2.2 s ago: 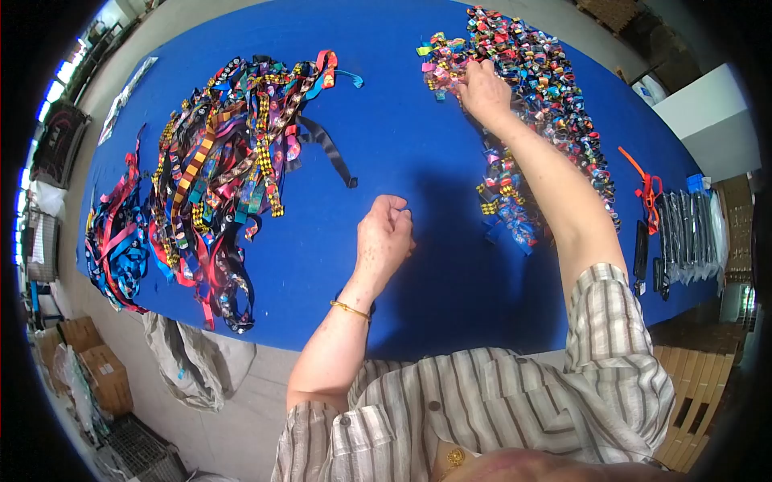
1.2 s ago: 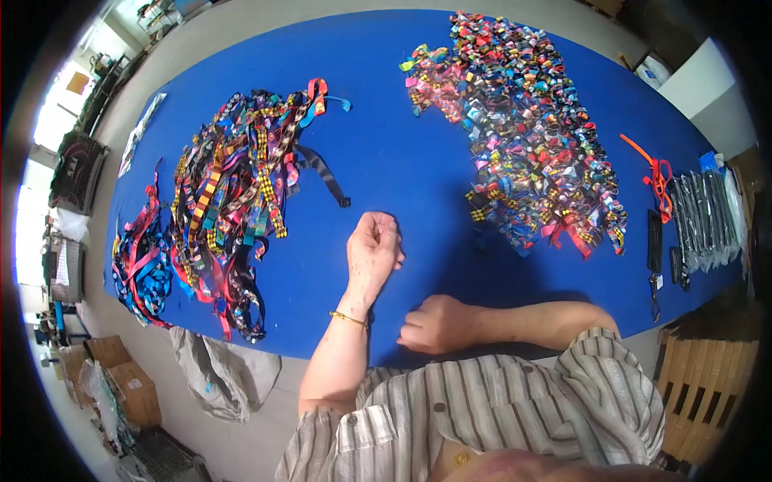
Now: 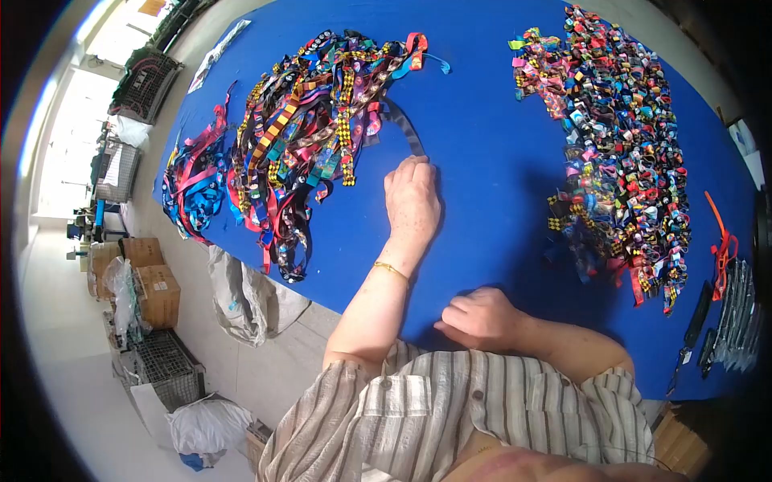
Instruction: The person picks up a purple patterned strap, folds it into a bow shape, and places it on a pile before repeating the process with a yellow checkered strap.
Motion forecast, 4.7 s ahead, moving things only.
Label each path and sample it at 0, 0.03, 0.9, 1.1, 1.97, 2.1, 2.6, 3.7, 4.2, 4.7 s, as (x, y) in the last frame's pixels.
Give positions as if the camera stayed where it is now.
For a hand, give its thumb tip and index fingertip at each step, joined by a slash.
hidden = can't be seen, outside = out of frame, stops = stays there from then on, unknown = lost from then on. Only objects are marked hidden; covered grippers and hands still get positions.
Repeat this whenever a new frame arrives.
purple patterned strap with black backing: (404, 125) (406, 127) (435, 224) (450, 266) (486, 277) (489, 276) (495, 280) (460, 261) (459, 261) (489, 278)
left hand: (429, 176)/(431, 168) (432, 177)/(433, 170) (451, 291)/(452, 286) (401, 252)/(404, 249) (375, 210)/(370, 213) (378, 214)/(372, 217) (381, 219)/(372, 213) (473, 258)/(447, 213) (423, 224)/(390, 187) unknown
right hand: (444, 327)/(462, 324) (443, 327)/(462, 324) (462, 313)/(457, 274) (459, 314)/(455, 307) (578, 328)/(580, 333) (582, 328)/(586, 332) (595, 329)/(607, 326) (533, 300)/(542, 305) (533, 301)/(541, 305) (496, 308)/(496, 301)

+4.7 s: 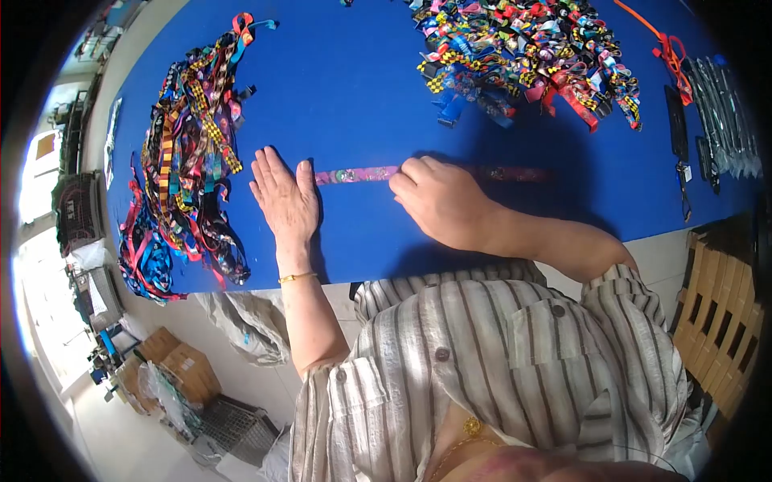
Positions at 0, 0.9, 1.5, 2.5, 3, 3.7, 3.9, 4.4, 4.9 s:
purple patterned strap with black backing: (388, 174) (414, 172) (413, 173) (406, 175) (389, 186) (398, 104) (408, 77) (403, 90) (399, 100)
right hand: (411, 200)/(405, 192) (534, 166)/(541, 166) (460, 179)/(467, 179) (431, 195)/(437, 189) (383, 200)/(384, 183) (417, 99)/(396, 116) (434, 78)/(403, 84) (421, 98)/(391, 79) (411, 119)/(391, 91)

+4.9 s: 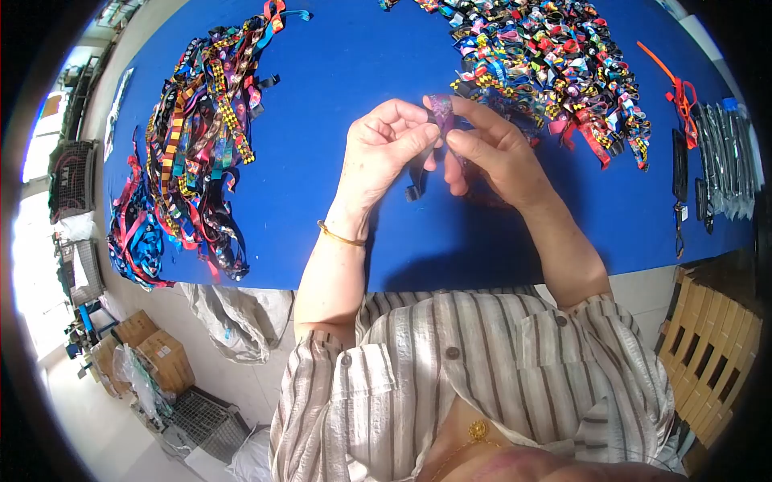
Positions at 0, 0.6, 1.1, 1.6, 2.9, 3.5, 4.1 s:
purple patterned strap with black backing: (443, 117) (441, 117) (438, 130) (448, 133) (451, 126) (424, 125) (434, 111)
left hand: (432, 128)/(430, 123) (432, 129)/(437, 123) (433, 129)/(435, 125) (452, 146)/(452, 139) (452, 145)/(450, 138) (416, 113)/(417, 113) (417, 83)/(425, 88)
right hand: (453, 138)/(434, 106) (447, 141)/(434, 109) (455, 137)/(453, 109) (456, 128)/(458, 121) (448, 139)/(455, 124) (434, 150)/(438, 149) (449, 148)/(453, 132)

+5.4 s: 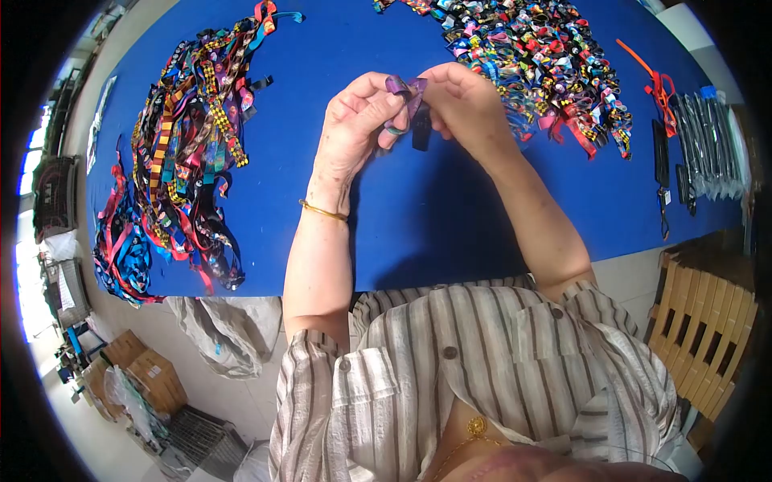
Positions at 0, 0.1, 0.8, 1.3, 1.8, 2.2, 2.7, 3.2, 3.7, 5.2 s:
purple patterned strap with black backing: (409, 100) (411, 100) (413, 97) (411, 103) (406, 98) (428, 114) (428, 110) (419, 100) (415, 95) (424, 91)
left hand: (396, 92)/(404, 90) (399, 93)/(407, 91) (406, 94)/(411, 93) (377, 81)/(391, 77) (381, 80)/(390, 69) (400, 97)/(414, 92) (423, 111)/(428, 107) (407, 96)/(412, 91) (381, 77)/(395, 71) (401, 90)/(413, 89)
right hand: (421, 85)/(420, 88) (422, 84)/(419, 87) (425, 93)/(423, 90) (445, 82)/(445, 81) (446, 81)/(448, 85) (440, 89)/(444, 93) (435, 92)/(439, 98) (431, 99)/(429, 106) (439, 91)/(439, 97) (436, 96)/(432, 96)

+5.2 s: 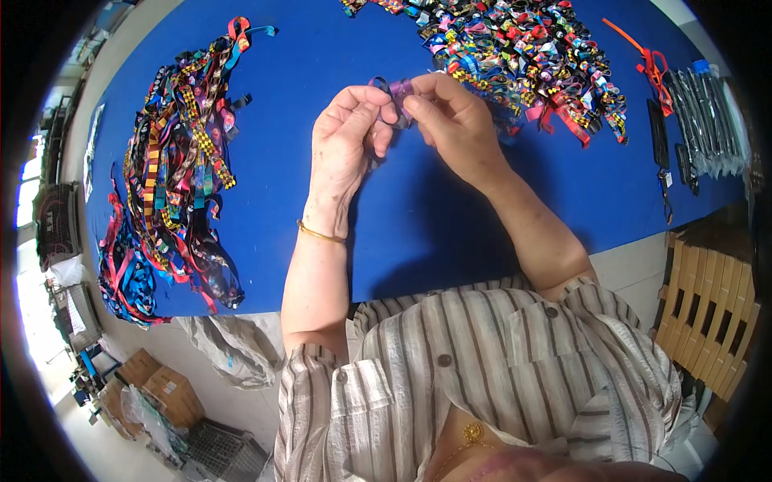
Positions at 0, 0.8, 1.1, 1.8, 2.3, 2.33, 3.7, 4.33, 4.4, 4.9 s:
purple patterned strap with black backing: (396, 96) (388, 110) (410, 125) (383, 110) (395, 114) (395, 114) (396, 111) stops
left hand: (372, 98)/(385, 96) (405, 111)/(401, 99) (414, 117)/(403, 110) (381, 104)/(368, 110) (393, 122)/(369, 122) (394, 124)/(369, 123) (402, 121)/(381, 122) (403, 123)/(378, 122) (401, 123)/(378, 123) (395, 112)/(375, 119)
right hand: (409, 101)/(405, 101) (414, 103)/(420, 106) (413, 102)/(412, 109) (408, 121)/(407, 112) (411, 131)/(411, 107) (410, 131)/(410, 106) (411, 123)/(407, 100) (414, 120)/(408, 98) (413, 119)/(407, 97) (406, 122)/(399, 100)

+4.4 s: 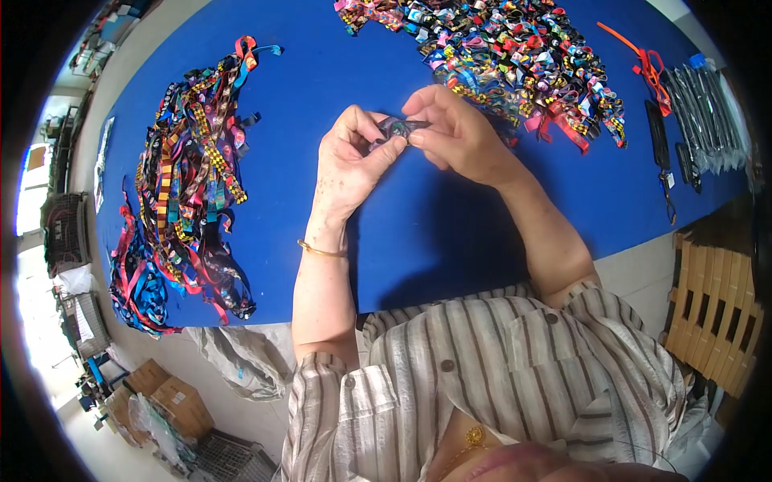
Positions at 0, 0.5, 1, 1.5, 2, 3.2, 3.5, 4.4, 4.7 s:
purple patterned strap with black backing: (397, 128) (392, 127) (397, 119) (403, 122) (408, 131) (402, 116) (412, 105) (404, 129) (404, 129)
left hand: (403, 140)/(381, 141) (397, 129)/(378, 137) (398, 127)/(377, 136) (397, 126)/(379, 137) (407, 135)/(395, 140) (404, 127)/(397, 121) (392, 124)/(405, 112) (405, 131)/(393, 114) (400, 130)/(391, 112)
right hand: (414, 136)/(408, 115) (407, 138)/(400, 118) (410, 135)/(422, 131) (409, 134)/(425, 134) (420, 114)/(414, 125) (432, 103)/(434, 102) (431, 105)/(434, 103) (420, 113)/(417, 112) (418, 122)/(411, 119)

